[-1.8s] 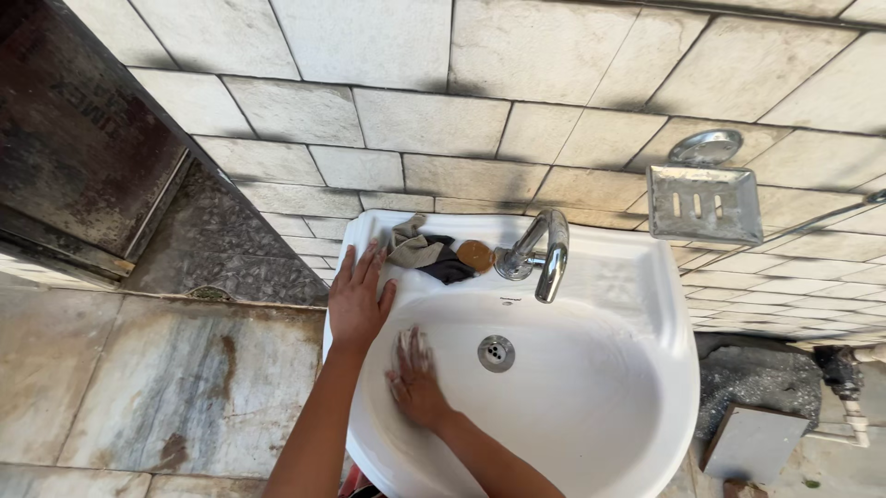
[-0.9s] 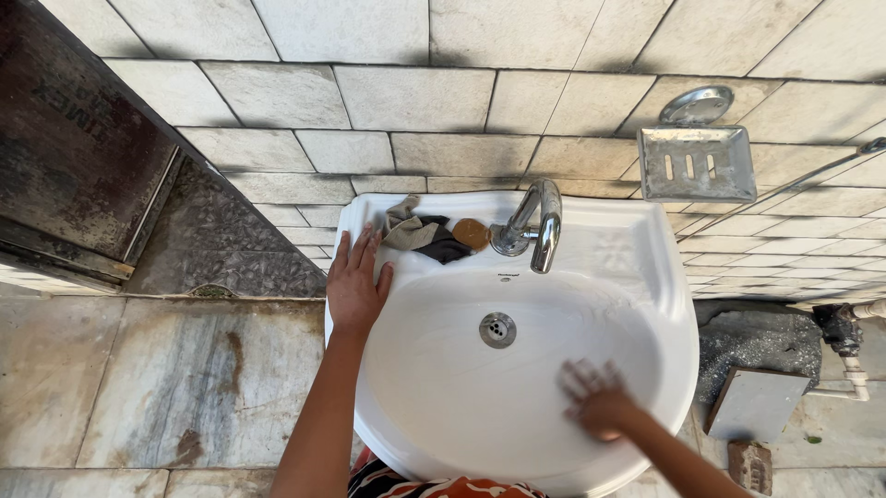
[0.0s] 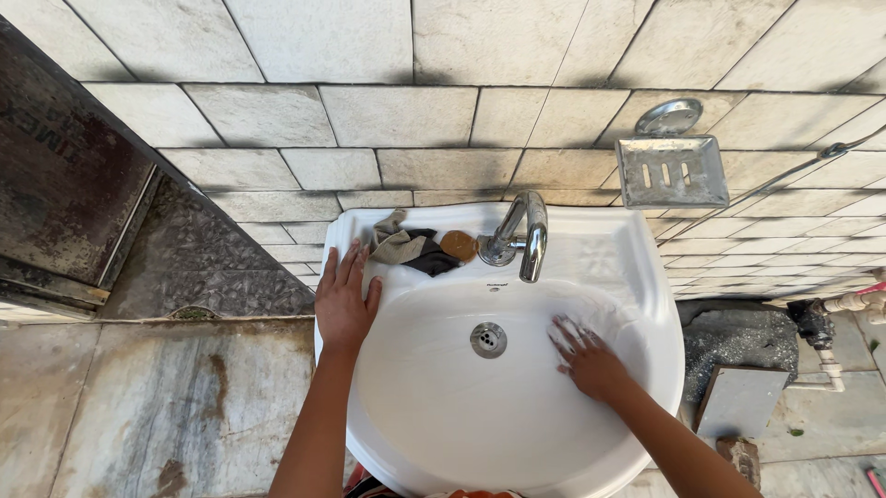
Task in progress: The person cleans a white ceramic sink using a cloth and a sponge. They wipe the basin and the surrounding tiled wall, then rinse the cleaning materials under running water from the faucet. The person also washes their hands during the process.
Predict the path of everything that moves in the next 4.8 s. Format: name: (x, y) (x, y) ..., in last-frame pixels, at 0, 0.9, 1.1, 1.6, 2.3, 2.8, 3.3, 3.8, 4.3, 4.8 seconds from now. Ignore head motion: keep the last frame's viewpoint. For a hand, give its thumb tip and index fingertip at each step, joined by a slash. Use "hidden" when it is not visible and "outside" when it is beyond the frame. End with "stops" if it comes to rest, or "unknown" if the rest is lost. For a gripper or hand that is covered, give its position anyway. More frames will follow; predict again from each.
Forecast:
white and purple soapy cloth: (576, 342) (554, 275) (604, 259) (552, 272) (547, 287) (580, 273) (612, 269) (589, 274) (594, 282) (596, 263)
right hand: (559, 366)/(552, 332) (538, 283)/(539, 259) (570, 262)/(583, 240) (538, 285)/(538, 266) (549, 306)/(528, 272) (581, 304)/(560, 264) (585, 280)/(588, 254) (577, 290)/(574, 266) (602, 307)/(589, 273) (577, 282)/(572, 251)

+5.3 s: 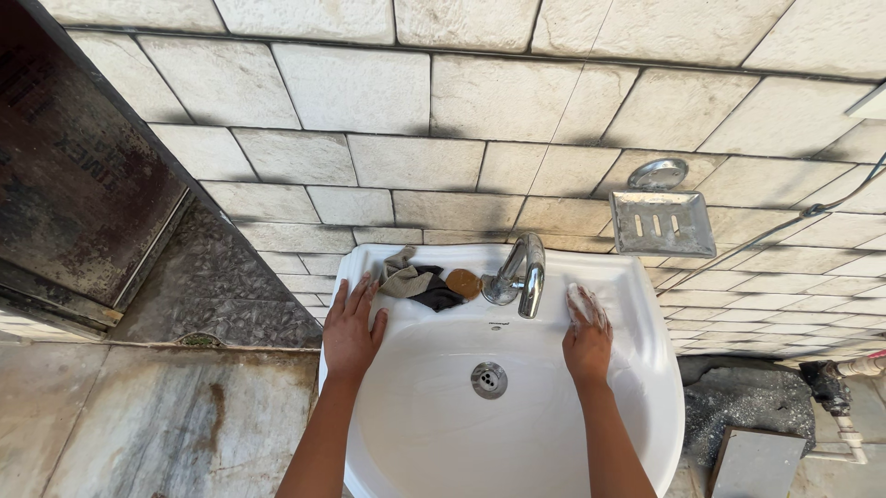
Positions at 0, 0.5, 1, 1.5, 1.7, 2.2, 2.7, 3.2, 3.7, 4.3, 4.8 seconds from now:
white and purple soapy cloth: (583, 304) (583, 309) (583, 313) (586, 317) (590, 307) (582, 297) (576, 301) (592, 300) (551, 306) (540, 309) (557, 376)
right hand: (576, 326)/(571, 295) (576, 331)/(571, 297) (574, 337)/(570, 302) (576, 339)/(572, 304) (580, 324)/(580, 291) (565, 309)/(569, 288) (564, 315)/(563, 290) (570, 313)/(572, 288) (537, 318)/(534, 301) (535, 318)/(528, 297) (538, 411)/(541, 369)

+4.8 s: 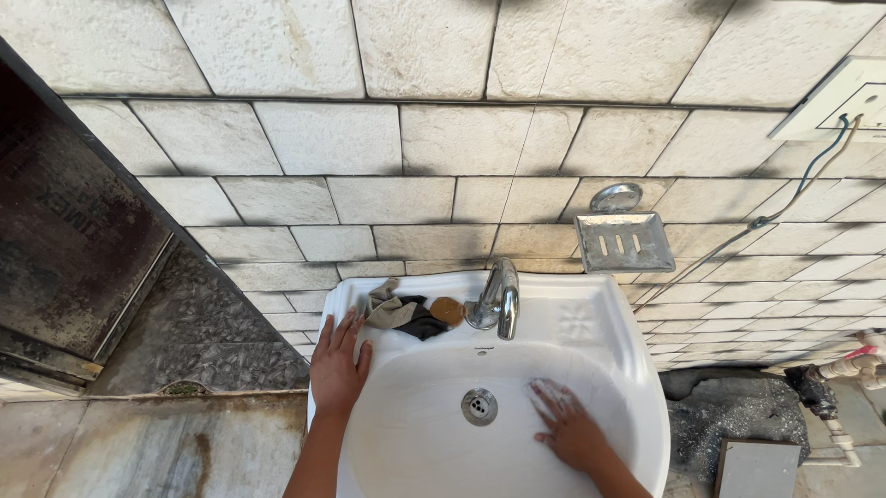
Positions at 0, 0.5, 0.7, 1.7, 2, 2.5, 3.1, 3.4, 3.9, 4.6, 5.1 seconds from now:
white and purple soapy cloth: (551, 397) (508, 451) (540, 419) (530, 447) (527, 456) (413, 492) (398, 444) (525, 446) (483, 412) (481, 401) (448, 429)
bunch of grey and black rags: (401, 313) (401, 313) (401, 313) (401, 313) (401, 313) (401, 313) (401, 313) (401, 313) (401, 313) (401, 313) (383, 305)
left hand: (367, 341)/(359, 317) (370, 337)/(363, 313) (372, 336)/(364, 313) (369, 345)/(362, 321) (372, 342)/(364, 318) (371, 341)/(363, 317) (371, 340)/(365, 316) (366, 340)/(361, 316) (409, 350)/(409, 323) (463, 392)/(468, 389) (436, 404)/(437, 406)
right hand: (534, 433)/(535, 391) (510, 465)/(507, 420) (519, 447)/(527, 398) (510, 451)/(515, 409) (510, 462)/(519, 415) (503, 470)/(504, 427) (427, 468)/(432, 427) (530, 466)/(508, 434) (495, 408)/(491, 408) (510, 384)/(509, 375) (399, 329)/(389, 300)

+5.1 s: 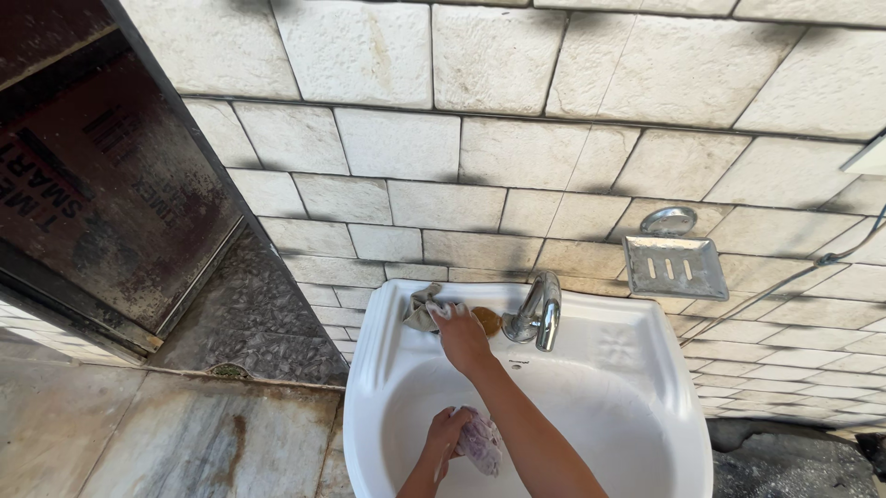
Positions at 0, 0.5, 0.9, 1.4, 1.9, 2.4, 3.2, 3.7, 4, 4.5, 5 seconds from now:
white and purple soapy cloth: (479, 441) (484, 461) (484, 467) (481, 455) (479, 455) (477, 459) (476, 467) (477, 461) stops
bunch of grey and black rags: (428, 310) (468, 361) (677, 271) (682, 265) stops
round brown sponge: (486, 321) (486, 321) (486, 321) (473, 325) hidden hidden (448, 341) (465, 340) (445, 386) (443, 445) (253, 247)
left hand: (469, 415)/(470, 417) (476, 436)/(479, 438) (479, 443)/(478, 436) (467, 437)/(472, 425) (465, 436)/(471, 424) (471, 433)/(479, 422) (474, 440)/(479, 421) (475, 426)/(476, 415) (427, 394)/(454, 394) (453, 437)/(455, 439) (265, 271)/(236, 270)
right hand: (440, 334)/(433, 306) (483, 362)/(473, 334) (685, 289)/(667, 251) (479, 346)/(477, 322) (429, 341)/(431, 313) (444, 346)/(441, 317) (452, 350)/(443, 335) (463, 331)/(461, 338) (444, 370)/(440, 371) (472, 369)/(468, 366) (486, 379)/(478, 375)

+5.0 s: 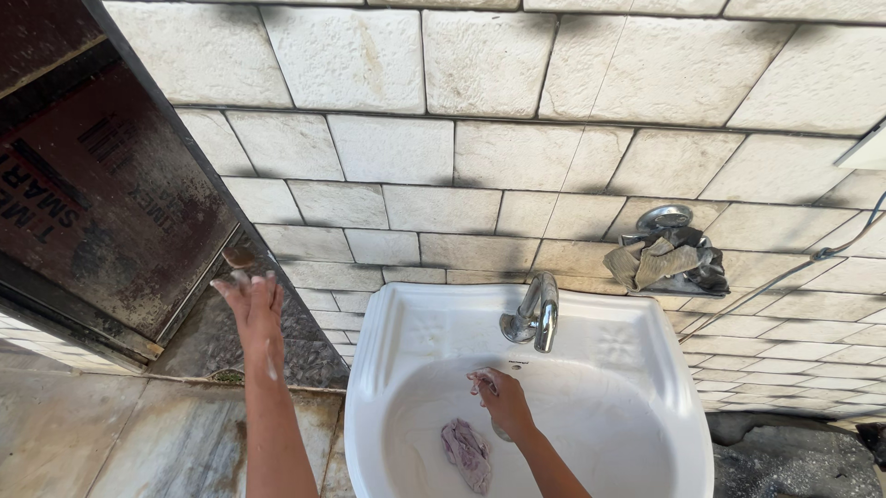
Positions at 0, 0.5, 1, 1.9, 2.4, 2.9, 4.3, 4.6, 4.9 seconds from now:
white and purple soapy cloth: (468, 454) (470, 459) (445, 464) (472, 322) (455, 317) (500, 333) (507, 312) (415, 321) (431, 339)
left hand: (253, 281)/(224, 281) (447, 389)/(452, 382) (415, 364)/(407, 334) (412, 348)/(403, 321) (412, 348)/(403, 321) (412, 350)/(402, 319) (415, 348)/(389, 312) stops
right hand: (479, 381)/(471, 378) (461, 435)/(464, 401) (454, 485)/(437, 456) (459, 348)/(454, 328) (436, 342)/(434, 316) (486, 346)/(490, 323) (480, 330)/(504, 303) (402, 351)/(403, 314) (425, 366)/(414, 344)

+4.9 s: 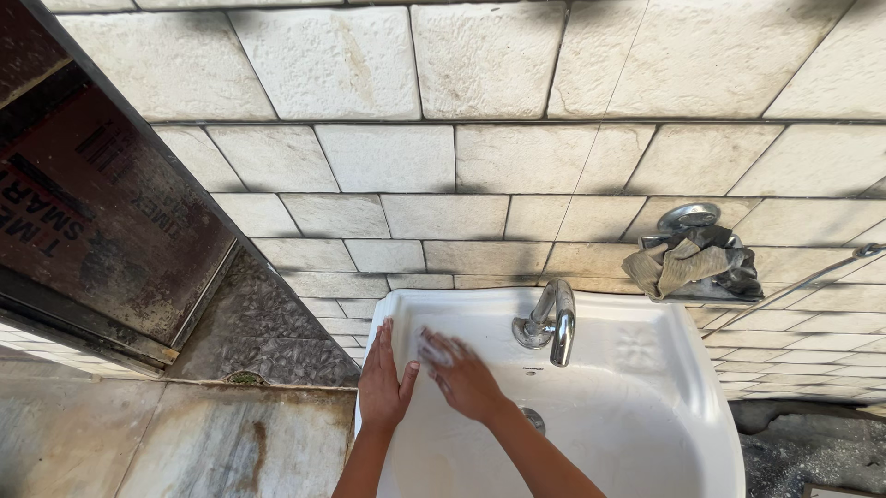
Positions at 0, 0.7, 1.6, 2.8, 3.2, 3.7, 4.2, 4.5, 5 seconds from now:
white and purple soapy cloth: (438, 351) (476, 381) (504, 402) (493, 400) (457, 361) (427, 364) (462, 327) (415, 327) (398, 312)
left hand: (419, 361)/(388, 324) (476, 386)/(468, 368) (492, 387)/(487, 389) (443, 370)/(429, 355) (411, 361)/(400, 326) (402, 362)/(399, 328) (415, 354)/(392, 320) (410, 358)/(370, 322) (385, 355)/(338, 332)
right hand: (433, 375)/(421, 351) (475, 381)/(483, 350) (511, 375)/(512, 377) (535, 380)/(537, 376) (481, 362)/(505, 323) (422, 390)/(411, 354) (429, 330)/(459, 301) (401, 355)/(401, 314) (399, 334)/(374, 312)

